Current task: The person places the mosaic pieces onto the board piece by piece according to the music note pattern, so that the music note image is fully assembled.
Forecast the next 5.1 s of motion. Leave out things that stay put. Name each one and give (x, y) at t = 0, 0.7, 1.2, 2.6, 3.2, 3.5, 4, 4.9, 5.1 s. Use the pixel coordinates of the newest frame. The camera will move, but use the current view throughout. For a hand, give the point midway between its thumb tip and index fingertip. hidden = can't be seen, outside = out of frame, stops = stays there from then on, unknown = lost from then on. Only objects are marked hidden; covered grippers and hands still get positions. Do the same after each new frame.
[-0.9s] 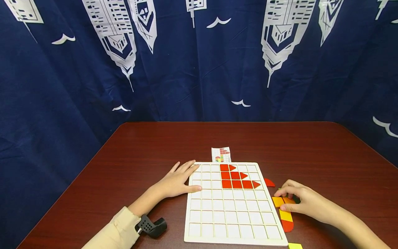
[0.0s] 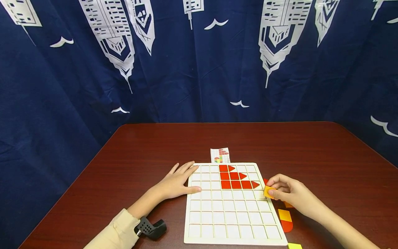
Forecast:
orange square tile: (270, 192) (229, 192) stops
right hand: (270, 189) (232, 189) (229, 190) (245, 192) (282, 185) (284, 187) (285, 191) stops

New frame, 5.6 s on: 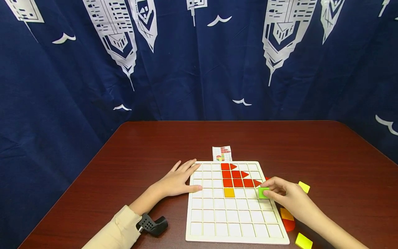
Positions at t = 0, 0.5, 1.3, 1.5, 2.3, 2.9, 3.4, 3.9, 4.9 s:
light green square tile: (264, 193) (236, 199) (231, 203) stops
orange square tile: (292, 203) (292, 203) (292, 203) (292, 203) (292, 203) (292, 203) (291, 203) (291, 201) (286, 193)
right hand: (265, 190) (239, 197) (233, 202) (232, 203) (247, 197) (285, 196) (294, 200) (294, 203) (289, 190)

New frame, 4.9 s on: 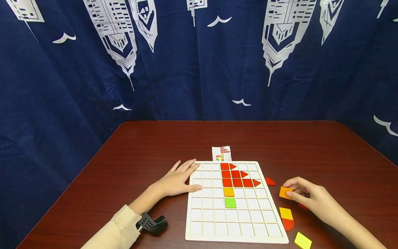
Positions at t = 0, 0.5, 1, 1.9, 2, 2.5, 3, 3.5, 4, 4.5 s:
orange square tile: (285, 193) (255, 202) (233, 210) (232, 215) stops
right hand: (289, 190) (257, 197) (236, 207) (236, 215) (236, 215) (238, 208) (254, 197) (277, 192) (297, 193) (312, 189)

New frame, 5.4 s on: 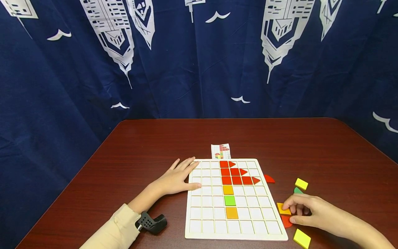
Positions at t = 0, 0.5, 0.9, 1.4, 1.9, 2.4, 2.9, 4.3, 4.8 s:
red quarter-circle tile: (286, 221) (286, 221) (286, 219) (286, 217) (277, 209) (242, 221) (233, 223) (233, 226) (233, 227)
right hand: (291, 215) (291, 215) (287, 221) (287, 219) (277, 209) (246, 219) (236, 221) (236, 227) (258, 226)

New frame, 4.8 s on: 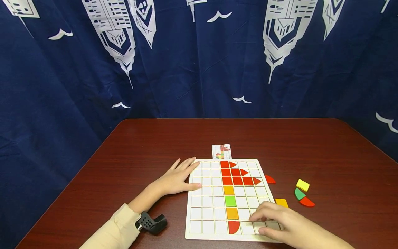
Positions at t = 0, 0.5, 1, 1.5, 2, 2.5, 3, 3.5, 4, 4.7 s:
yellow square tile: (303, 239) (303, 239) (303, 239) (299, 234) (290, 215) (240, 206) (221, 221) (222, 226) stops
right hand: (259, 228) (298, 226) (303, 234) (304, 235) (291, 212) (241, 203) (222, 219) (223, 225) (224, 227) (235, 221)

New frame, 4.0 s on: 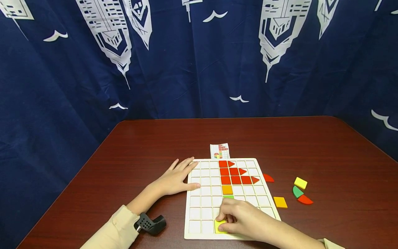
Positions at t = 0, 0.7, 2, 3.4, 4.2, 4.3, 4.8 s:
yellow square tile: (300, 183) (300, 183) (300, 184) (300, 182) (271, 189) (261, 194) (227, 205)
right hand: (223, 226) (233, 220) (307, 180) (301, 181) (273, 187) (263, 191) (230, 203)

